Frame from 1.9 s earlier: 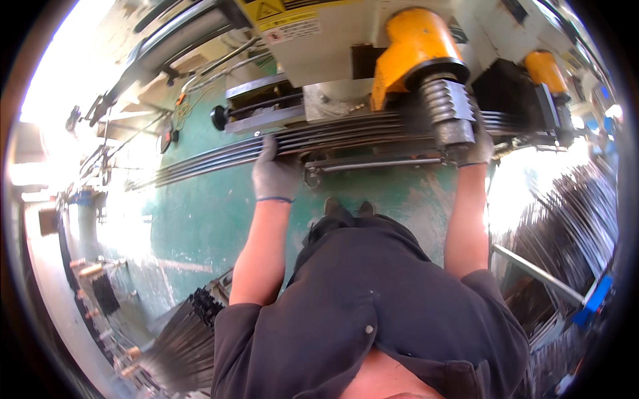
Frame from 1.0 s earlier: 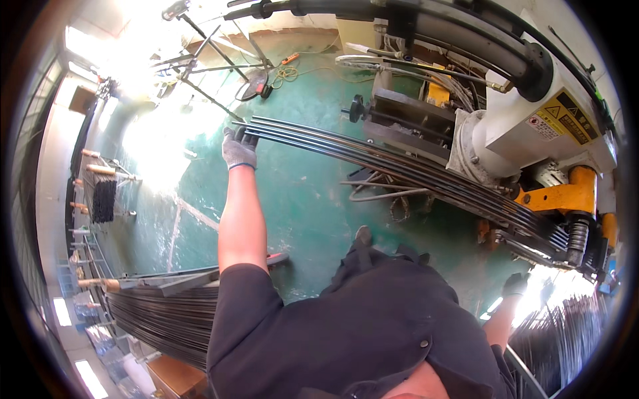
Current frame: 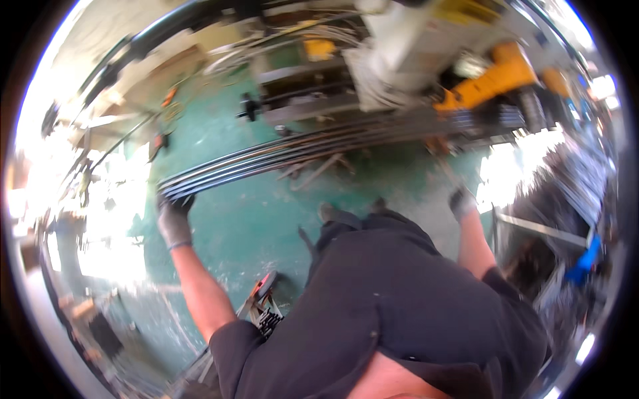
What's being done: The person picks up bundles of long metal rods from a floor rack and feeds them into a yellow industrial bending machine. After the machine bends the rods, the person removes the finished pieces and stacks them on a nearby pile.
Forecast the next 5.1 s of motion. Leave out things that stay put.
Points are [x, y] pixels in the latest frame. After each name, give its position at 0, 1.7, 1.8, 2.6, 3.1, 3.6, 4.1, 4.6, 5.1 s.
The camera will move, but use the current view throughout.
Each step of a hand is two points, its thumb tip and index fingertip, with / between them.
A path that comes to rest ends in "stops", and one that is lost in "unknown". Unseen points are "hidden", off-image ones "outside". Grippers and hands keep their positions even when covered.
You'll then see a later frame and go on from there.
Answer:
bundle of dark metal rods: [349, 138] [452, 115] [452, 115] [466, 107] [505, 107] [532, 116] stops
left hand: [163, 196]/[166, 182] [421, 142]/[421, 138] [413, 138]/[416, 134] [382, 107]/[385, 89] outside unknown
right hand: [453, 184]/[452, 190] [485, 182]/[486, 180] [497, 163]/[499, 157] [534, 101]/[532, 98] [534, 102]/[532, 97] [532, 100]/[529, 95] [531, 103]/[528, 98] stops

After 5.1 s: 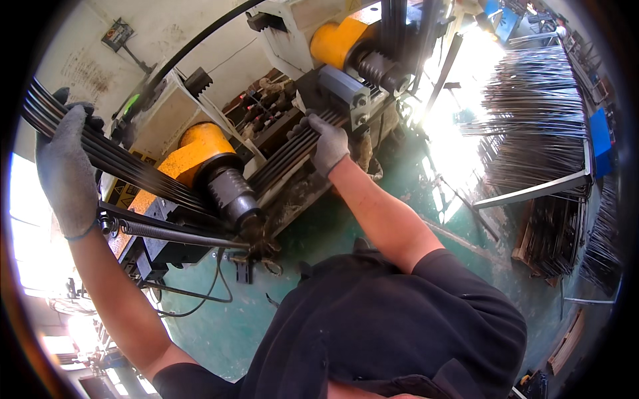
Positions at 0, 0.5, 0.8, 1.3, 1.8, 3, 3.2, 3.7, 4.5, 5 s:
bundle of dark metal rods: [278, 164] [280, 164] [284, 170] [283, 173] [283, 171] [587, 200] [589, 183] hidden hidden hidden
left hand: [75, 110]/[73, 96] [64, 133]/[71, 122] [85, 151]/[81, 130] [81, 166]/[78, 149] [78, 168]/[78, 153] [443, 262]/[447, 257] [480, 250]/[478, 246] [492, 244]/[486, 242] outside outside
right hand: [314, 119]/[309, 114] [313, 119]/[308, 116] [315, 128]/[313, 126] [314, 132]/[312, 128] [309, 134]/[308, 130] [580, 196]/[576, 200] [584, 181]/[583, 186] [585, 162]/[587, 167] [378, 292]/[373, 280] outside

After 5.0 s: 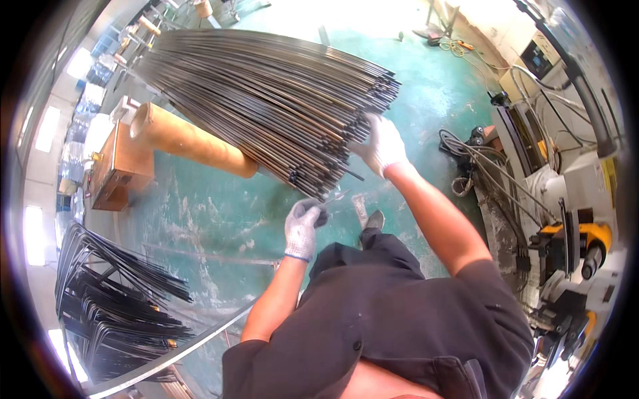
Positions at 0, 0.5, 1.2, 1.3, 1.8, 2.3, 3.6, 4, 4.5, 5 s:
bundle of dark metal rods: hidden hidden [263, 71] [273, 73] [342, 140] [472, 214] [567, 229] [566, 232] [565, 230] [562, 226]
left hand: [315, 208]/[316, 201] [297, 156]/[300, 153] [283, 144]/[293, 141] [281, 141]/[291, 138] [264, 83]/[276, 85] [367, 58]/[371, 56] [545, 119]/[551, 129] [543, 125]/[544, 134] [549, 138]/[552, 148] [546, 137]/[548, 142]
right hand: [354, 144]/[368, 115] [316, 96]/[332, 95] [313, 92]/[326, 98] [317, 99]/[333, 102] [467, 256]/[478, 256] [513, 311]/[515, 310] [569, 310]/[566, 307] [568, 316]/[566, 312] [567, 300]/[566, 298] [565, 305]/[564, 301]

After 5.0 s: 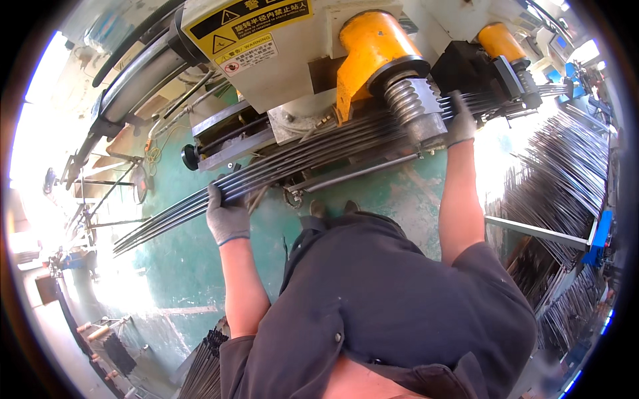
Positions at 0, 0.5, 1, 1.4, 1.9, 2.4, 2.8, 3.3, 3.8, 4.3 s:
bundle of dark metal rods: [334, 146] [322, 150] [261, 174] [242, 183] [239, 186] [318, 158] [355, 162] [355, 162] [389, 100] [361, 81]
left hand: [210, 187]/[216, 179] [238, 183]/[252, 167] [150, 246]/[156, 229] [121, 251]/[126, 240] [125, 243]/[125, 234] [122, 249]/[125, 237] [201, 223]/[209, 214] [301, 172]/[309, 167] [261, 189]/[275, 178] [191, 197]/[208, 176]
right hand: [456, 94]/[448, 94] [464, 93]/[460, 90] [479, 119]/[464, 117] [425, 200]/[416, 208] [408, 197]/[404, 205] [394, 198]/[391, 205] [416, 179]/[414, 185] [433, 174]/[432, 179] [481, 97]/[464, 90] [464, 75]/[460, 76]

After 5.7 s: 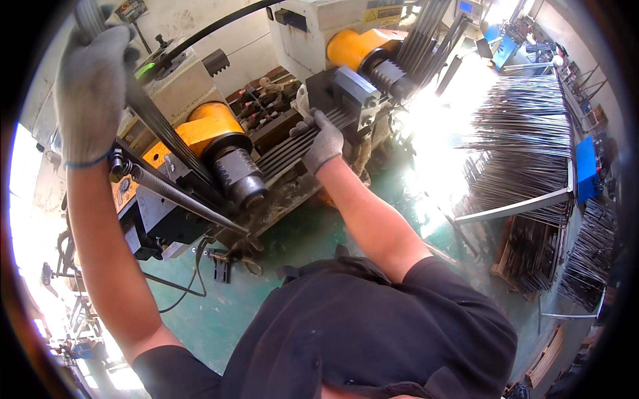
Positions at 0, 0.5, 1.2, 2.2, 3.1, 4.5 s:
bundle of dark metal rods: [285, 155] [291, 155] [289, 156] [287, 165] [269, 175] [568, 209]
left hand: [114, 42]/[118, 35] [125, 47]/[127, 30] [125, 49]/[120, 30] [110, 97]/[111, 79] [93, 122]/[94, 101] [449, 268]/[448, 263]
right hand: [321, 112]/[316, 112] [338, 106]/[330, 106] [335, 106]/[329, 106] [331, 118]/[326, 118] [325, 121]/[322, 121] [571, 210]/[569, 213]

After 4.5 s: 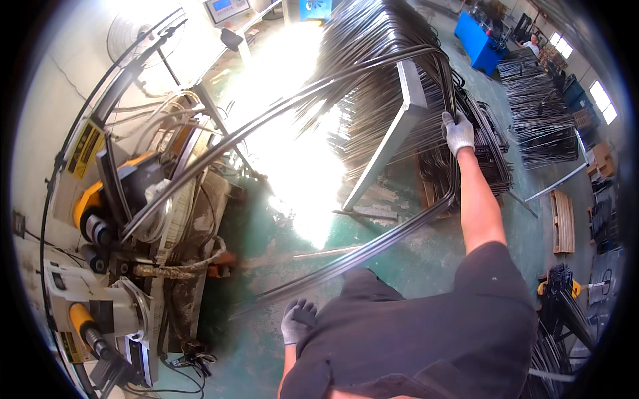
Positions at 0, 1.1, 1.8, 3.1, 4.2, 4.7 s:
left hand: [295, 309]/[296, 300] outside/[314, 398] outside outside outside outside
right hand: [443, 113]/[445, 119] [304, 292]/[300, 282] outside outside [216, 385]/[213, 387] [182, 359]/[179, 358]

